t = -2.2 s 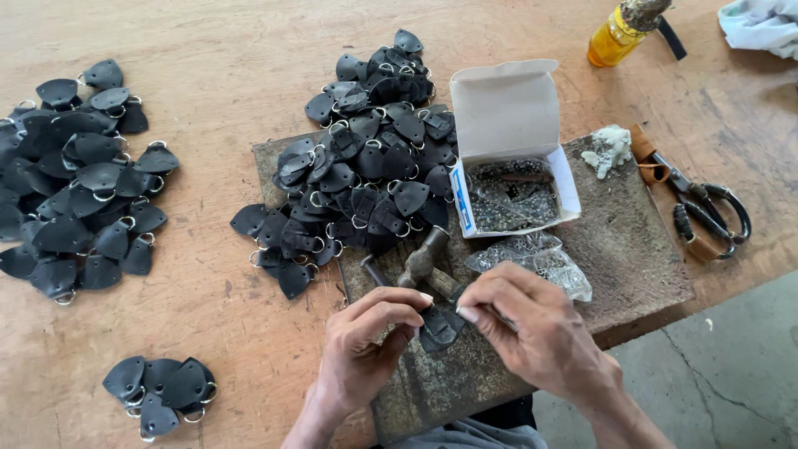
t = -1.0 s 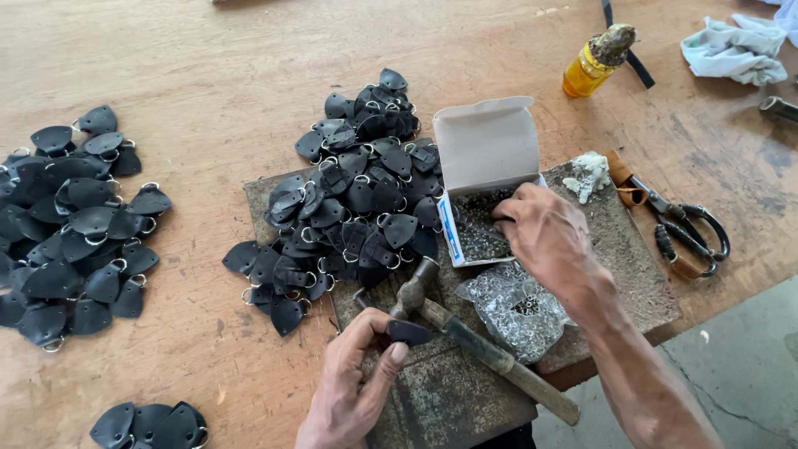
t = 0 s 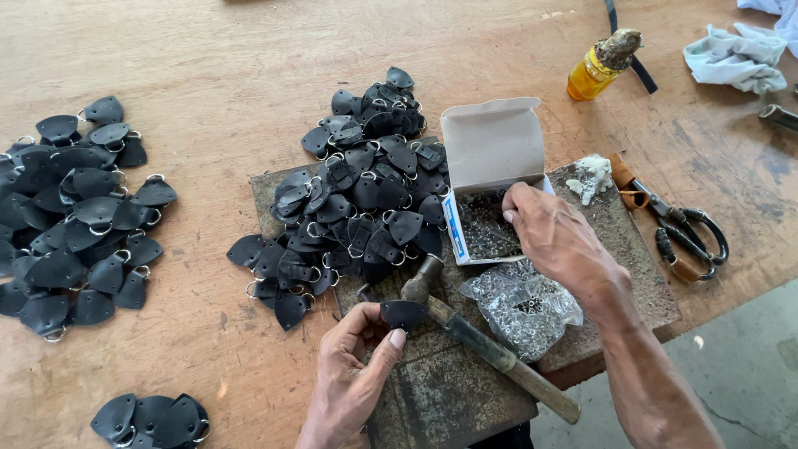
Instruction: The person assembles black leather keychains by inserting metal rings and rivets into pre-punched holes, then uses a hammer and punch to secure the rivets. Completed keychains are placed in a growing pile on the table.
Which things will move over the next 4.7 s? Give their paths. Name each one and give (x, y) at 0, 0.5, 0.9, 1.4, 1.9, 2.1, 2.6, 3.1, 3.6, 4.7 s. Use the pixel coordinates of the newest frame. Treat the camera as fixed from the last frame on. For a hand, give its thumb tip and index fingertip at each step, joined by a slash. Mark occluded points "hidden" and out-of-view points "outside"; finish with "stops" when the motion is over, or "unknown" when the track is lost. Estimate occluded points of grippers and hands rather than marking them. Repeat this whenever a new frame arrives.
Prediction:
black leather keychain: (403, 316) (402, 313) (402, 310) (401, 309) (389, 302) (392, 301) (396, 305) (401, 310) (408, 332) (430, 407)
left hand: (402, 330)/(402, 321) (401, 328)/(400, 321) (401, 326)/(400, 319) (399, 328)/(398, 317) (389, 322)/(391, 309) (394, 324)/(395, 309) (400, 330)/(399, 312) (408, 334)/(407, 316) (418, 350)/(415, 342) (368, 299)/(346, 277)
right hand: (513, 208)/(517, 219) (505, 223)/(506, 224) (511, 220)/(507, 222) (504, 209)/(505, 212) (425, 336)/(418, 332) (410, 324)/(404, 318) (417, 324)/(413, 316) (415, 320)/(419, 294) (435, 347)/(437, 329) (438, 436)/(436, 388)

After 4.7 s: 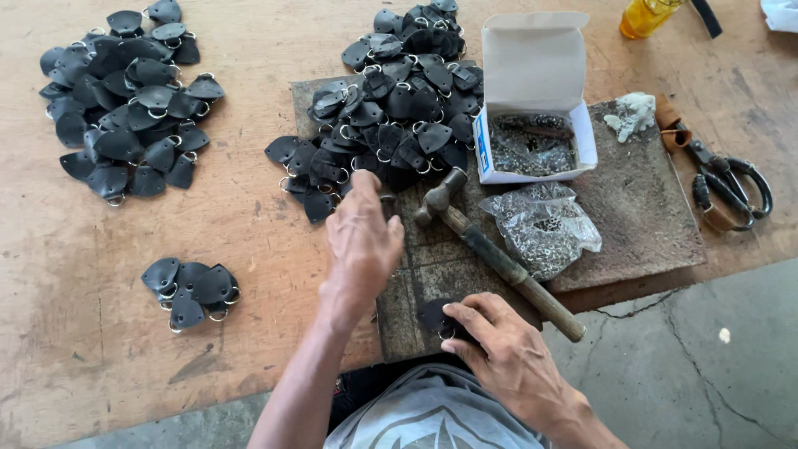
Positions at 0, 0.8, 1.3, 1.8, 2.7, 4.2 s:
black leather keychain: (441, 319) (443, 317) (444, 330) (444, 340) (445, 350) hidden
ball-peen hammer: (491, 254) (491, 254) (491, 254) (491, 254) (496, 246) (541, 333)
metal rod punch: (387, 207) (406, 301) (421, 318) (422, 331) (442, 330) (442, 334)
left hand: (393, 218)/(374, 195) (416, 304)/(407, 263) (431, 323)/(420, 300) (435, 337)/(433, 317) (449, 333)/(429, 333) (452, 330)/(446, 324)
right hand: (446, 345)/(449, 304) (448, 353)/(448, 330) (458, 356)/(448, 346) (461, 363)/(447, 357) (456, 232)/(474, 207) (545, 375)/(529, 313)

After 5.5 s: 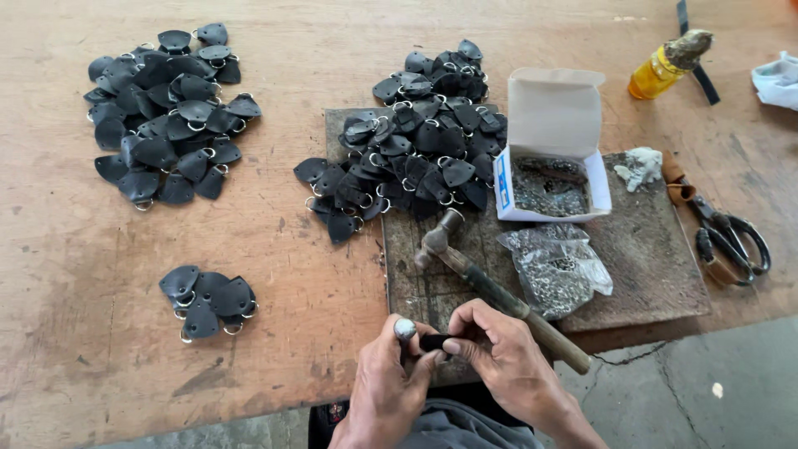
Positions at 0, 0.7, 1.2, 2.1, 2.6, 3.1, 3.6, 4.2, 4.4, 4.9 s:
black leather keychain: (434, 342) (288, 314) (287, 321) stops
black leather keychain: hidden hidden hidden (466, 201) (470, 270) (474, 285) (475, 282) (480, 301) (480, 301) (470, 290)
metal rod punch: (405, 335) (274, 306) (452, 294) (436, 298) stops
left hand: (439, 355)/(423, 335) (303, 309)/(276, 309) (443, 313)/(447, 292) (456, 204)/(459, 196) (463, 284)/(461, 261) (457, 289)/(460, 273) (454, 284)/(456, 272) (464, 295)/(470, 283) (465, 297)/(471, 283) (461, 287)/(468, 266)
right hand: (445, 344)/(455, 333) (426, 344)/(432, 332) (497, 316)/(498, 306) (553, 294)/(553, 286) (552, 289)/(550, 283) (559, 295)/(558, 286) (563, 289)/(563, 281) (490, 291)/(491, 265) (485, 292)/(488, 253) (474, 309)/(476, 260)

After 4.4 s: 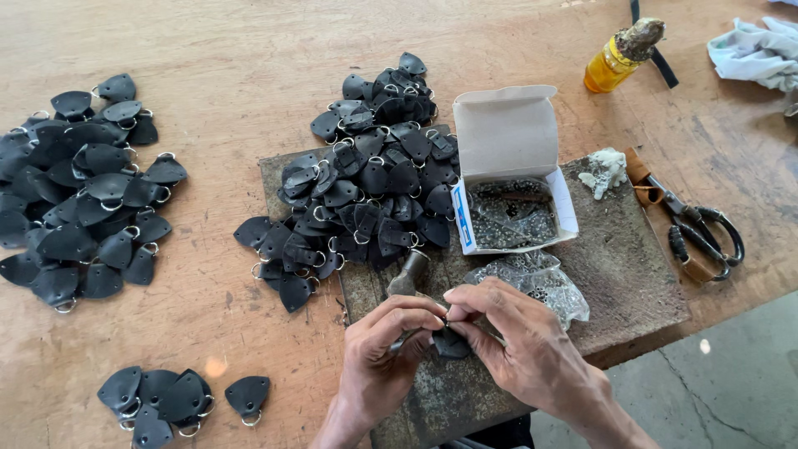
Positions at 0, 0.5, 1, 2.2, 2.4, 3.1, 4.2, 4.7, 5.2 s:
black leather keychain: (450, 342) (438, 331) (440, 307) (439, 309) (438, 306) (434, 295) (445, 298) (445, 327) (424, 381)
metal rod punch: (404, 345) (404, 345) (404, 345) (404, 345) (404, 345) (404, 345) (404, 345) (403, 344) (359, 339)
left hand: (436, 335)/(438, 324) (430, 326)/(434, 304) (430, 323)/(432, 315) (428, 326)/(430, 316) (427, 324)/(429, 315) (424, 315)/(427, 305) (439, 322)/(443, 310) (415, 356)/(397, 317) (360, 353)/(354, 353)
right hand: (455, 331)/(450, 293) (443, 356)/(439, 301) (445, 322)/(441, 297) (524, 223)/(519, 222) (524, 221)/(519, 218) (485, 274)/(483, 277) (445, 309)/(449, 288) (459, 319)/(454, 307) (436, 366)/(425, 355)

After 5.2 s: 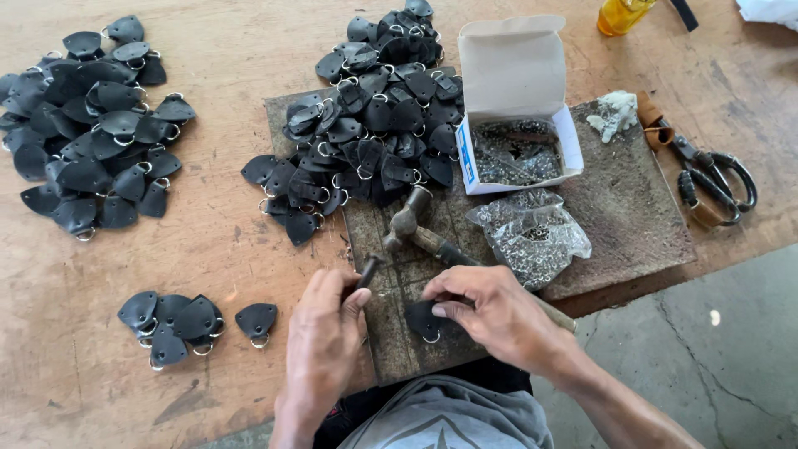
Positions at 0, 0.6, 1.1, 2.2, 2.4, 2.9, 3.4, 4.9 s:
black leather keychain: (426, 319) (434, 338) (439, 349) (439, 359) (440, 358) hidden hidden hidden
ball-peen hammer: (476, 272) (476, 272) (476, 272) (476, 272) (478, 264) (549, 369) (538, 362) (476, 282)
metal rod punch: (364, 279) (418, 311) (418, 334) (438, 356) (441, 359) (442, 354) (441, 358) (210, 316)
left hand: (365, 293)/(359, 295) (424, 318)/(420, 318) (424, 341)/(427, 333) (441, 356)/(437, 331) (441, 358)/(443, 337) (443, 345)/(446, 330) (440, 348)/(448, 332) (260, 318)/(229, 312)
right hand: (439, 306)/(428, 296) (442, 380)/(439, 356) (450, 375)/(441, 368) (464, 282)/(475, 246) (429, 249)/(450, 219) (553, 371)/(545, 347) (527, 377)/(520, 354) (360, 319)/(345, 289)

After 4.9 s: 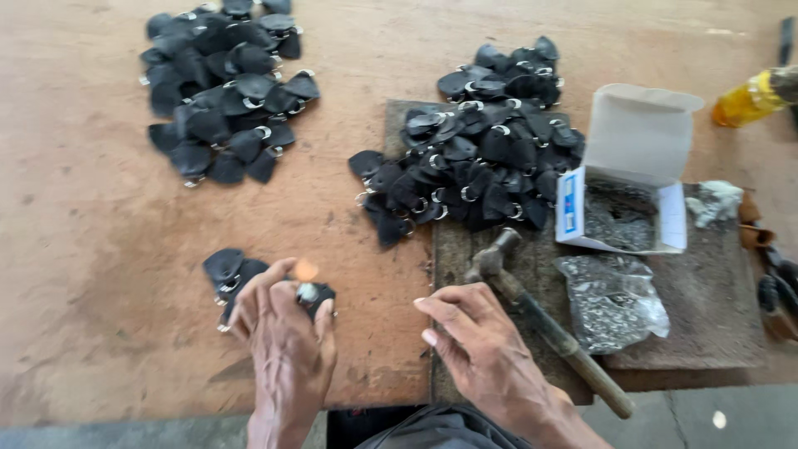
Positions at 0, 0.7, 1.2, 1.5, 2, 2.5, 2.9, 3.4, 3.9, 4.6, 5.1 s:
black leather keychain: hidden hidden hidden hidden (539, 218) (531, 273) (512, 309) (521, 344) (522, 359) (523, 366) (520, 339)
metal rod punch: (307, 297) (529, 343) (532, 331) stops
white cardboard box of rivets: (620, 207) (620, 207) (620, 219) (616, 221) (628, 218) (636, 215) stops
left hand: (326, 305)/(302, 292) (501, 362)/(513, 343) (511, 297)/(504, 285) (509, 206)/(520, 189) (532, 224)/(523, 220) (538, 283)/(532, 269) (515, 311)/(520, 299) (494, 325)/(511, 320) (482, 336)/(517, 334) (499, 350)/(517, 340) (504, 338)/(512, 324)
right hand: (425, 335)/(419, 302) (661, 251)/(660, 247) (650, 241)/(652, 246) (656, 247)/(646, 246) (671, 231)/(666, 237) (597, 292)/(602, 279) (557, 309)/(552, 290) (539, 334)/(542, 305) (525, 345)/(543, 310) (528, 357)/(549, 331) (556, 358)/(563, 315)

